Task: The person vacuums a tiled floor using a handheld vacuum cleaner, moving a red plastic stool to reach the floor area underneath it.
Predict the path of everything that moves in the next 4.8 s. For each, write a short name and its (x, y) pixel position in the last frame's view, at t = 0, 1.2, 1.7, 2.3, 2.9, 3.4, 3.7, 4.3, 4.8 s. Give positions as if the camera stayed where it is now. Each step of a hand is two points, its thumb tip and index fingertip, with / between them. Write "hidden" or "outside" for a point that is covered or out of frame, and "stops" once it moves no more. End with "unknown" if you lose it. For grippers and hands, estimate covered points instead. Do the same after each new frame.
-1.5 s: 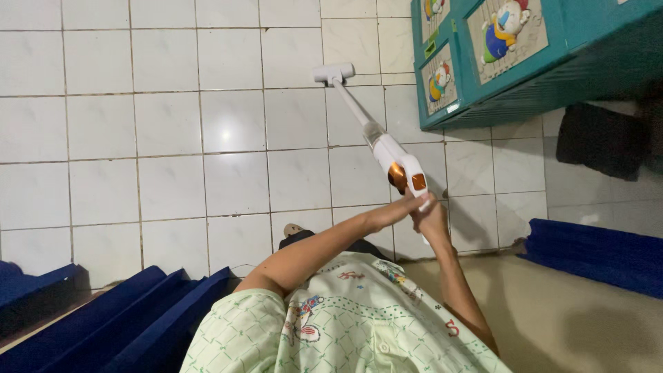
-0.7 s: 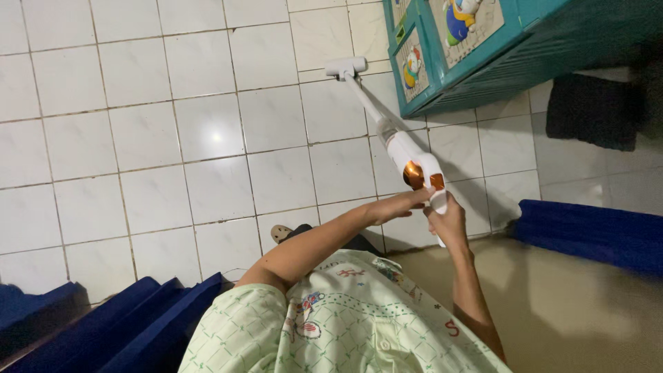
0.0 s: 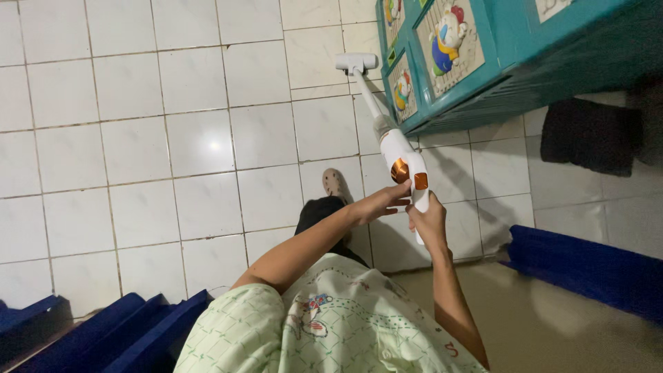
white and orange stick vacuum cleaner: (392, 143) (375, 14) (431, 115) (389, 116) (343, 123) (220, 109) (168, 109) (268, 120) (405, 130)
left hand: (407, 181)/(418, 191) (370, 75)/(376, 79) (469, 135)/(477, 134) (436, 126)/(435, 123) (395, 122)/(404, 116) (259, 113)/(264, 105) (220, 124)/(224, 116) (314, 124)/(310, 117) (467, 122)/(460, 111)
right hand: (410, 206)/(414, 200) (390, 60)/(394, 46) (486, 162)/(480, 144) (445, 149)/(430, 132) (413, 147)/(401, 136) (285, 116)/(270, 105) (225, 113)/(213, 103) (325, 120)/(318, 109) (477, 128)/(469, 118)

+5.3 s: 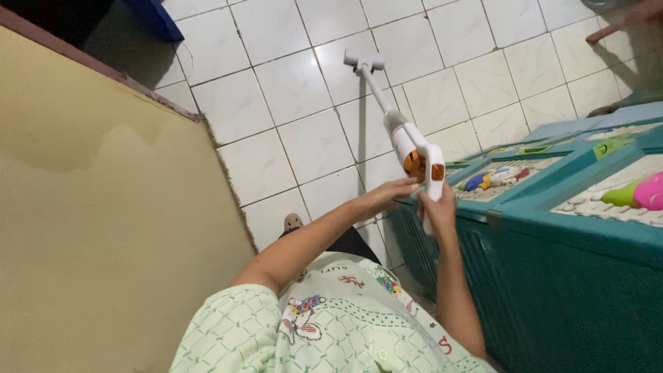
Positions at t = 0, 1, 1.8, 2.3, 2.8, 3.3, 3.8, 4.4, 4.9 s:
white and orange stick vacuum cleaner: (402, 138) (368, 156) outside outside (335, 41) (336, 110) (307, 10) outside (265, 1)
left hand: (415, 186)/(417, 181) (386, 197)/(395, 189) (361, 55)/(366, 61) (334, 57)/(340, 58) (348, 110)/(348, 108) (361, 147)/(374, 141) (312, 59)/(322, 58) (261, 49)/(271, 50) (284, 53)/(294, 55)
right hand: (418, 191)/(426, 184) (387, 221)/(392, 209) (398, 42)/(400, 29) outside (358, 102)/(358, 90) (373, 166)/(375, 156) (344, 64)/(343, 53) outside (309, 56)/(303, 43)

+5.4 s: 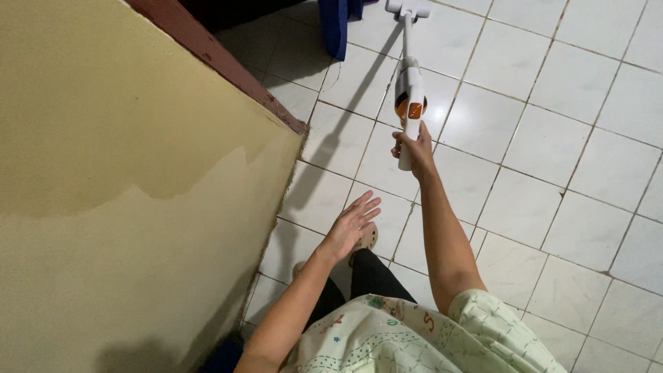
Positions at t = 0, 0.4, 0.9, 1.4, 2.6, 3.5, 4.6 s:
white and orange stick vacuum cleaner: (409, 81) (371, 166) (332, 260) (321, 327) (358, 368) outside outside
left hand: (360, 203)/(371, 194) (331, 242)/(343, 231) (318, 312)/(331, 296) outside/(328, 367) outside outside outside
right hand: (396, 136)/(406, 125) (357, 221)/(366, 210) (321, 319)/(326, 311) outside outside outside outside

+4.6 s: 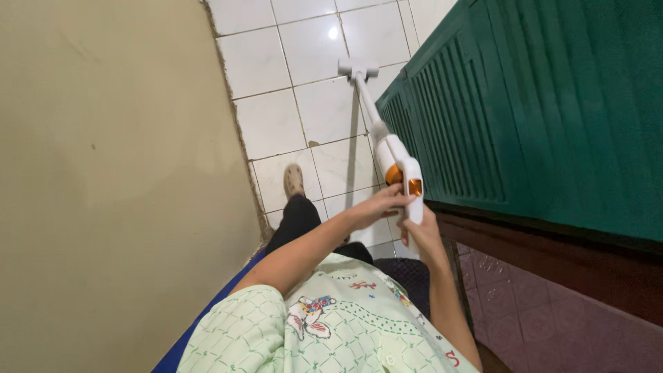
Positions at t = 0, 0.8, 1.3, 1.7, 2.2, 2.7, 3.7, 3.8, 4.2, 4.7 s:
white and orange stick vacuum cleaner: (387, 148) (370, 68) (376, 89) (411, 180) (448, 235) (440, 241) (418, 244) (416, 247) (380, 186) (313, 90)
left hand: (412, 194)/(413, 186) (392, 116)/(390, 111) (397, 135)/(394, 126) (447, 223)/(445, 207) (485, 277)/(491, 272) (484, 291)/(482, 279) (452, 290)/(456, 282) (451, 290)/(455, 282) (401, 226)/(410, 214) (317, 168)/(325, 156)
right hand: (401, 222)/(402, 211) (389, 134)/(388, 123) (399, 147)/(399, 141) (447, 243)/(445, 231) (494, 302)/(492, 287) (474, 305)/(472, 291) (462, 316)/(456, 301) (459, 318)/(453, 304) (414, 247)/(409, 233) (341, 144)/(337, 133)

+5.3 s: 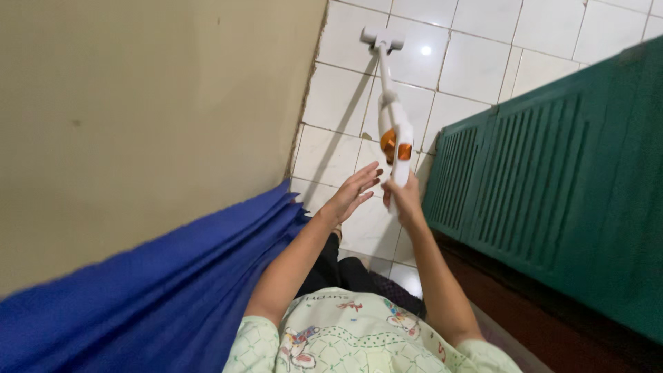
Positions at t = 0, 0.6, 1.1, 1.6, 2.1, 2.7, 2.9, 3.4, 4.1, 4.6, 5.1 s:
white and orange stick vacuum cleaner: (392, 116) (384, 136) (365, 57) (355, 151) (356, 232) (344, 293) (352, 321) (358, 310) (392, 274) (420, 227) (447, 219)
left hand: (372, 172)/(376, 163) (384, 183)/(393, 172) (339, 142)/(347, 134) (350, 203)/(352, 191) (371, 280)/(376, 269) (372, 352)/(374, 331) outside/(390, 361) (389, 367)/(393, 351) (418, 338)/(421, 326) (435, 286)/(439, 270) (467, 283)/(468, 278)
right hand: (386, 182)/(391, 173) (388, 210)/(390, 196) (362, 119)/(365, 109) (355, 215)/(356, 202) (363, 301)/(360, 284) (359, 367)/(358, 350) outside outside/(376, 368) (404, 350)/(407, 338) (427, 297)/(434, 284) (448, 292)/(458, 279)

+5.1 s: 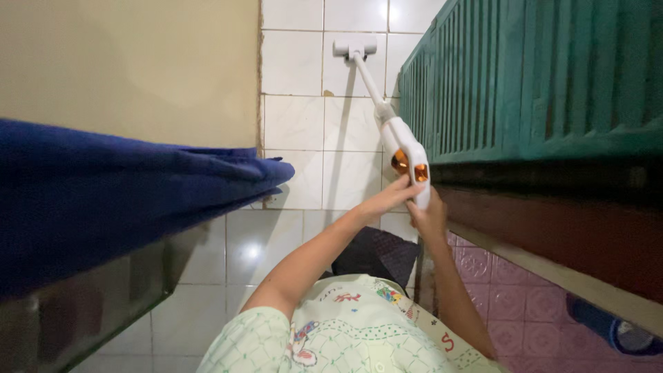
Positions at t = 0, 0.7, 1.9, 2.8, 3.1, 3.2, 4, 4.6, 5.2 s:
white and orange stick vacuum cleaner: (394, 132) (398, 42) (398, 296) (404, 323) (394, 285) (391, 278) (403, 229) (453, 269) (425, 258)
left hand: (423, 188)/(428, 187) (359, 166)/(360, 156) (438, 371)/(446, 353) outside (431, 355)/(440, 337) (426, 347)/(433, 324) (440, 283)/(442, 265) (526, 332)/(525, 315) (484, 293)/(487, 278)
right hand: (408, 202)/(417, 189) (400, 97)/(405, 89) outside/(430, 369) outside (411, 359)/(419, 347) (404, 351)/(412, 339) (431, 287)/(431, 279) (524, 349)/(517, 325) (487, 300)/(477, 285)

